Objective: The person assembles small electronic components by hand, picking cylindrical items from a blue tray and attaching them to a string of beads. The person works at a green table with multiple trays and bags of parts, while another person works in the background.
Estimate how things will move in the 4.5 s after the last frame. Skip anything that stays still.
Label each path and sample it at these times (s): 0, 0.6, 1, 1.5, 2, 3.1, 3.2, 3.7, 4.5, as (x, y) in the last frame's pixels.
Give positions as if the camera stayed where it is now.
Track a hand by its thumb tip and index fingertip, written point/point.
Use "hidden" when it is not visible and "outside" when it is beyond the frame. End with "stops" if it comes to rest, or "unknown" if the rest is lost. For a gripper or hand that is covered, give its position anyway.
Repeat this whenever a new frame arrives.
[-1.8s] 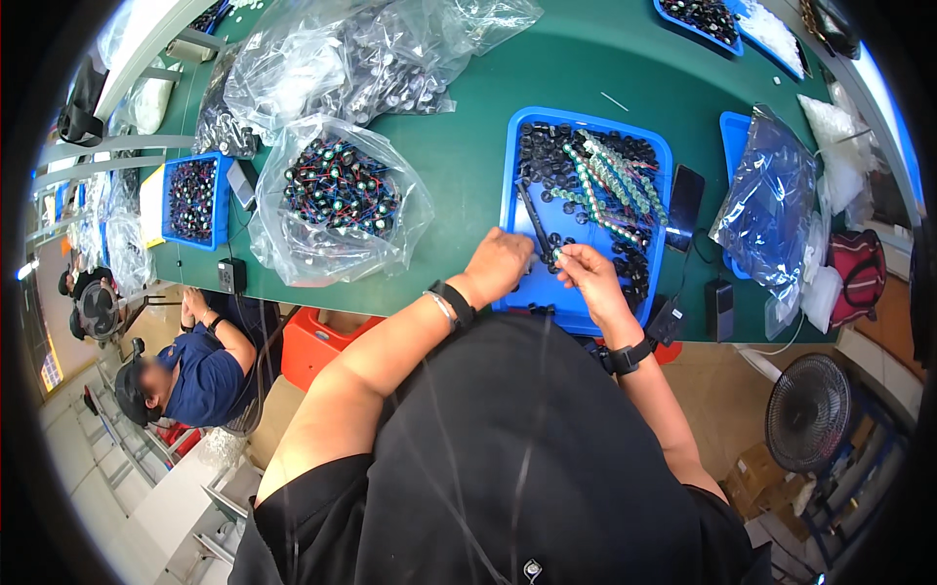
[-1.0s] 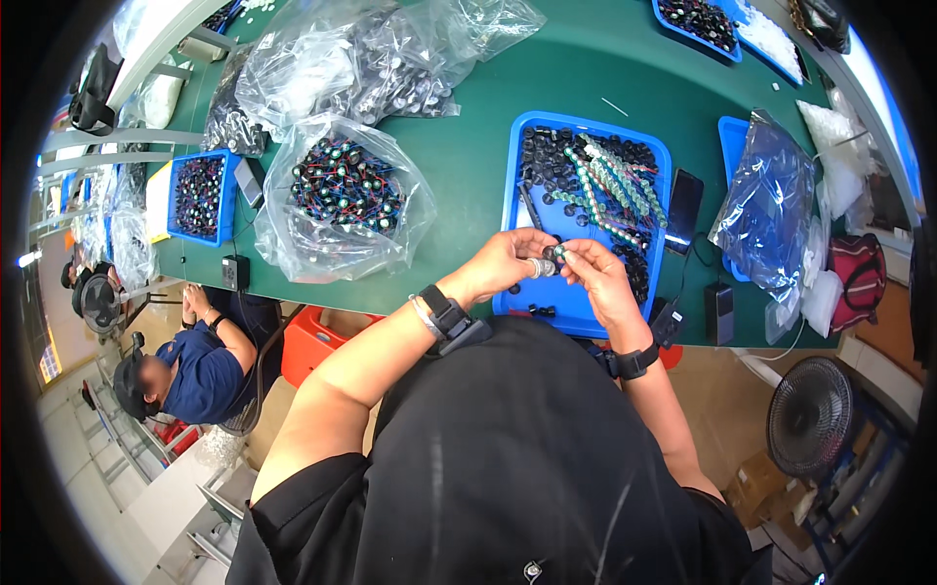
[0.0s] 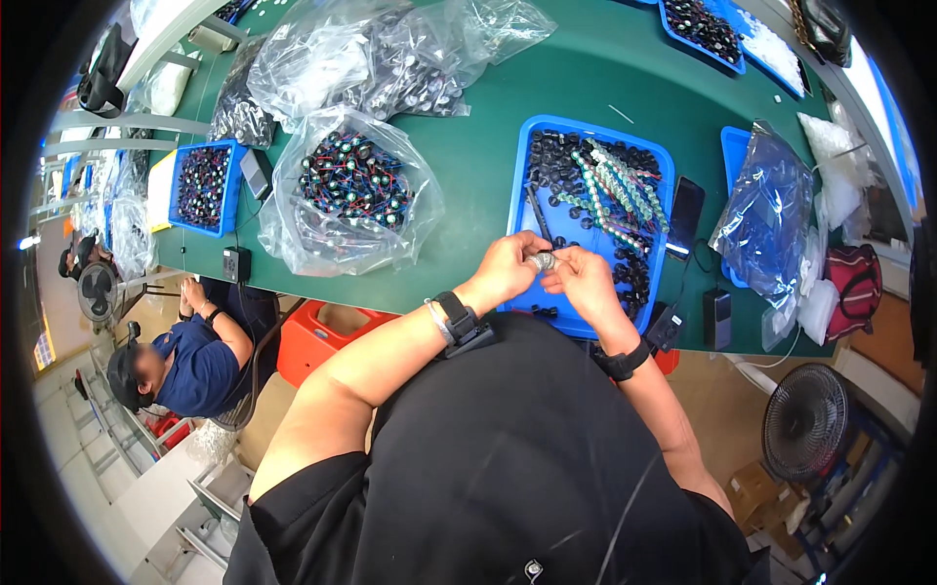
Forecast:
short strip of round green circuit boards: (555, 256) (563, 256) (583, 266) (570, 272) (565, 261) (558, 249) (558, 246) (558, 241) (557, 237)
small round black cap: (546, 256) (468, 220) hidden hidden hidden hidden hidden hidden hidden
small round black cap: hidden hidden hidden hidden (552, 256) (554, 249) (554, 247) (553, 238) (553, 236)
left hand: (544, 258)/(544, 251) (461, 221)/(466, 210) (333, 183)/(311, 161) (521, 292)/(527, 284) (544, 265)/(548, 251) (550, 266)/(556, 239) (551, 263)/(555, 234) (553, 257)/(554, 228) (551, 256)/(554, 225)
right hand: (557, 260)/(549, 260) (567, 258)/(561, 253) (584, 271)/(582, 266) (572, 276)/(570, 269) (570, 264)/(565, 256) (565, 251)/(561, 244) (564, 249)/(561, 241) (564, 243)/(561, 235) (564, 240)/(563, 234)

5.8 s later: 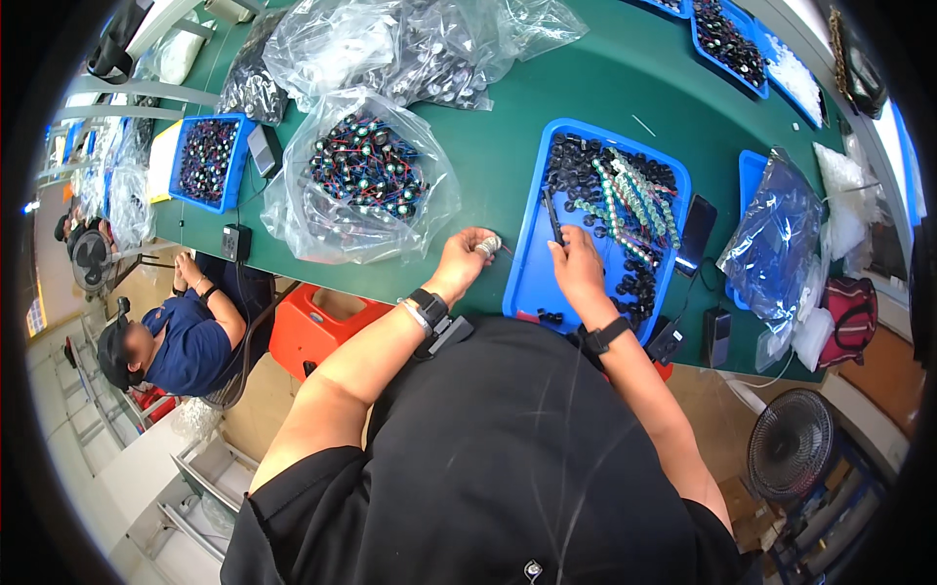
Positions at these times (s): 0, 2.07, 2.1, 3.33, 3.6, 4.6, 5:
black marker pen: (553, 221) (528, 268) stops
long strip of round green circuit boards: hidden (604, 255) (605, 255) (596, 257) (597, 260) (567, 272) (564, 271)
small round black cap: hidden hidden hidden (559, 208) (578, 249) (561, 268) (557, 267)
left hand: (497, 241)/(497, 240) (549, 207)/(562, 191) (549, 207)/(560, 192) (557, 221)/(553, 208) (571, 249)/(573, 243) (554, 283)/(569, 259) (547, 277)/(561, 257)
right hand: (556, 244)/(567, 230) (611, 287)/(618, 274) (613, 287)/(620, 275) (600, 271)/(593, 266) (605, 269)/(597, 263) (573, 273)/(577, 276) (568, 270)/(572, 277)

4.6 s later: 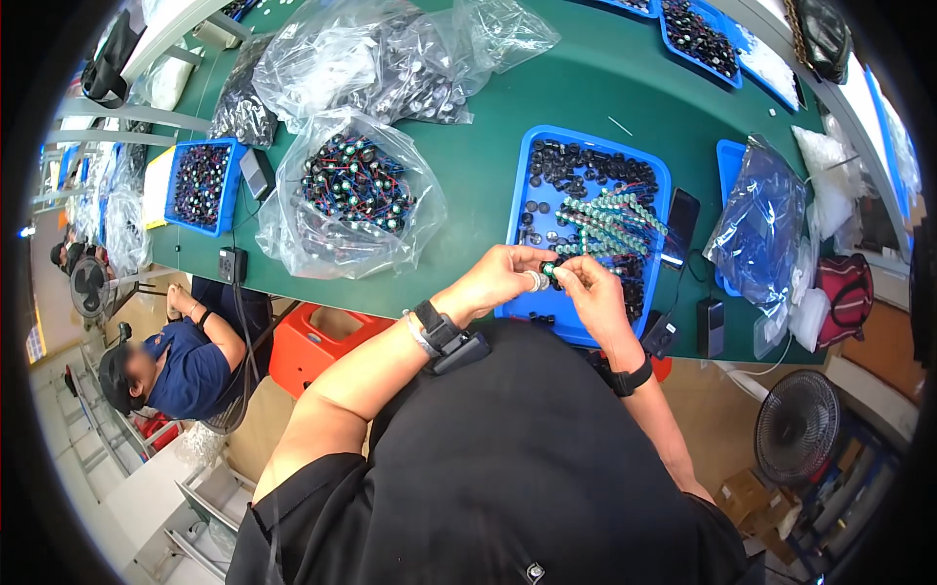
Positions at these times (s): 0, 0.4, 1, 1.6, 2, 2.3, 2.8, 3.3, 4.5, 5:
black marker pen: (517, 273) (517, 273) (517, 273) (517, 273) (517, 273) (517, 273) (526, 253) (485, 254) (500, 247) (516, 237)
long strip of round green circuit boards: (553, 272) (551, 272) (551, 268) (555, 266) (557, 265) (545, 266) (516, 262) (486, 258) (504, 253) (530, 252)
small round black cap: (548, 269) (544, 269) (545, 266) (543, 269) (506, 233) (476, 242) (468, 244) (473, 244) (475, 247) (503, 257)
left hand: (541, 283)/(554, 260) (535, 279)/(547, 259) (536, 275)/(547, 257) (540, 271)/(543, 263) (500, 240)/(503, 227) (472, 245)/(471, 235) (461, 260)/(461, 237) (469, 259)/(471, 240) (471, 258)/(473, 241) (502, 273)/(506, 249)
right hand: (559, 273)/(564, 276) (555, 271)/(559, 277) (555, 268)/(557, 272) (551, 280)/(544, 275) (559, 270)/(554, 262) (526, 271)/(534, 261) (524, 262)/(536, 254) (492, 260)/(497, 253) (505, 254)/(507, 243) (515, 253)/(511, 254)

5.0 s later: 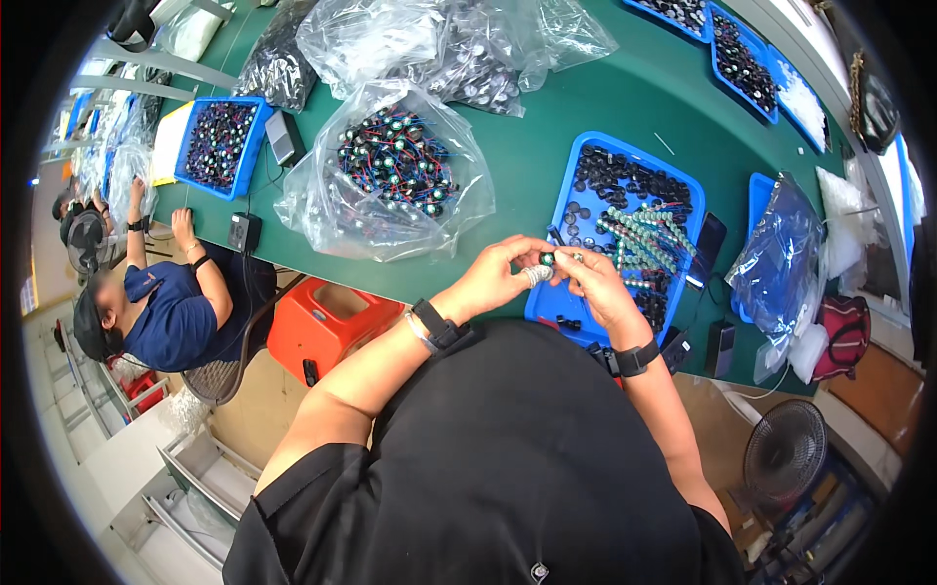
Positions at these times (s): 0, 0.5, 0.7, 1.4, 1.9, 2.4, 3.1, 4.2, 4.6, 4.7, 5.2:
black marker pen: (558, 240) (565, 245) (568, 247) (573, 270) hidden hidden hidden hidden hidden hidden (568, 252)
long strip of round green circuit boards: (572, 257) (565, 264) (580, 261) (611, 276) (613, 270) (593, 253) (600, 264) (587, 258) (586, 263) stops
small round black cap: (546, 259) (541, 272) (442, 196) hidden hidden hidden hidden hidden hidden hidden hidden
small round black cap: hidden hidden hidden hidden (600, 248) (580, 247) (584, 244) (583, 256) (582, 260) (575, 260) (520, 249)
left hand: (544, 275)/(551, 251) (538, 286)/(545, 264) (453, 219)/(436, 187) (568, 214)/(574, 205) (592, 253)/(600, 233) (577, 254)/(582, 237) (582, 253)/(586, 237) (580, 273)/(584, 244) (580, 262)/(578, 249) (575, 261)/(573, 254) (518, 246)/(519, 240)
right hand: (559, 256)/(552, 256) (544, 273)/(541, 274) (573, 264)/(567, 263) (614, 274)/(602, 272) (619, 254)/(604, 254) (596, 252)/(584, 251) (603, 256)/(591, 248) (595, 261)/(594, 264) (587, 266)/(583, 266) (583, 271)/(579, 271) (572, 270)/(584, 264)

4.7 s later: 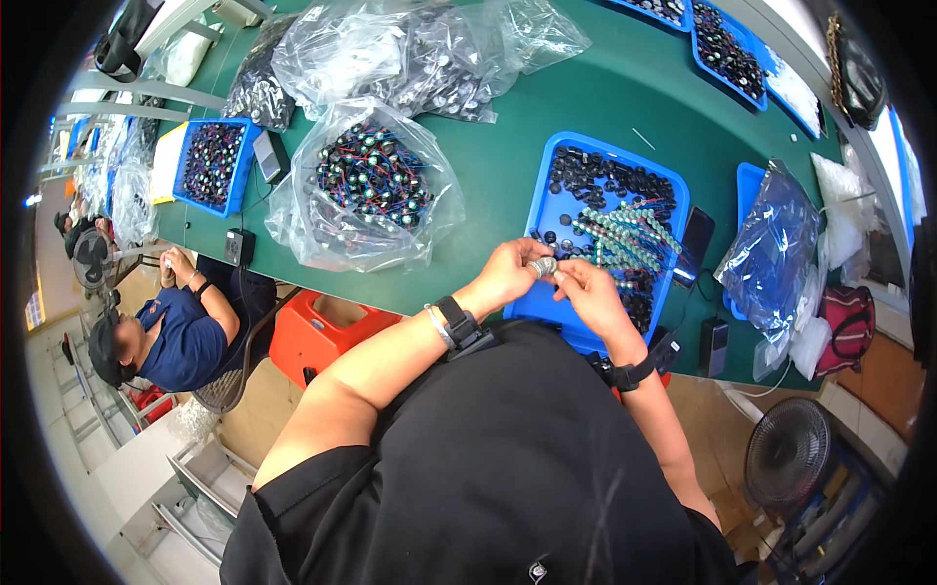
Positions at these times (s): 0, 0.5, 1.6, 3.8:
black marker pen: hidden (545, 255) (497, 259) (547, 299)
long strip of round green circuit boards: (563, 267) (564, 272) (513, 273) (580, 266)
small round black cap: (550, 263) (498, 254) (492, 251) hidden
left hand: (550, 265)/(550, 257) (496, 251)/(497, 245) (486, 263)/(492, 243) (558, 270)/(568, 248)
right hand: (559, 274)/(555, 274) (552, 273)/(564, 266) (511, 274)/(512, 259) (587, 270)/(578, 259)

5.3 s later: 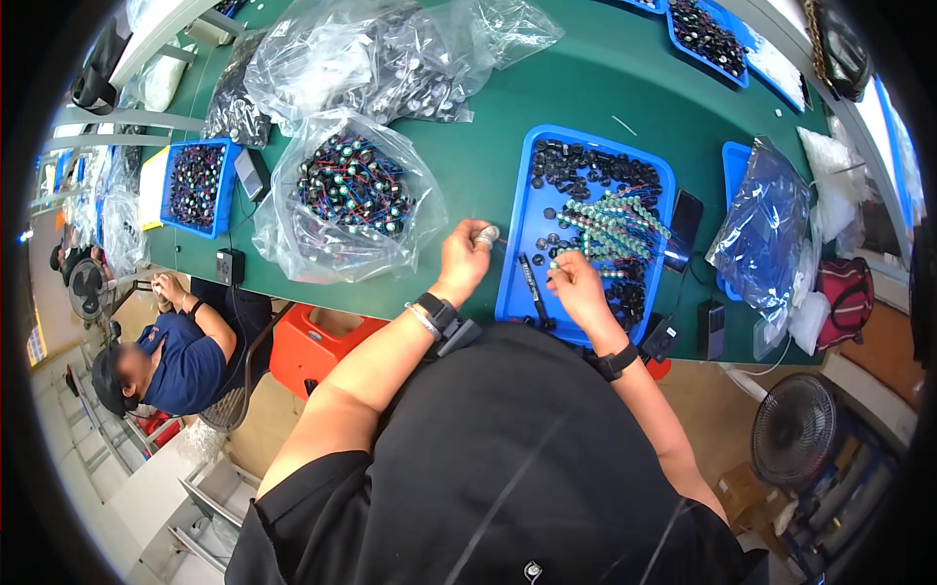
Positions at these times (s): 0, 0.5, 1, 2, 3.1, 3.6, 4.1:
long strip of round green circuit boards: (555, 266) (557, 282) (566, 280) (553, 267) (578, 273) (582, 270) (592, 259)
small round black cap: (493, 231) (453, 224) hidden hidden hidden hidden hidden
small round black cap: hidden hidden hidden (549, 264) (334, 190) hidden hidden
left hand: (490, 233)/(490, 229) (445, 225)/(445, 214) (530, 261)/(528, 245) (542, 279)/(548, 255) (342, 195)/(335, 181) (521, 241)/(531, 220) (555, 261)/(561, 240)
right hand: (551, 272)/(552, 266) (547, 280)/(554, 273) (560, 282)/(561, 273) (559, 271)/(557, 270) (581, 275)/(576, 270) (585, 275)/(579, 266) (598, 266)/(589, 256)

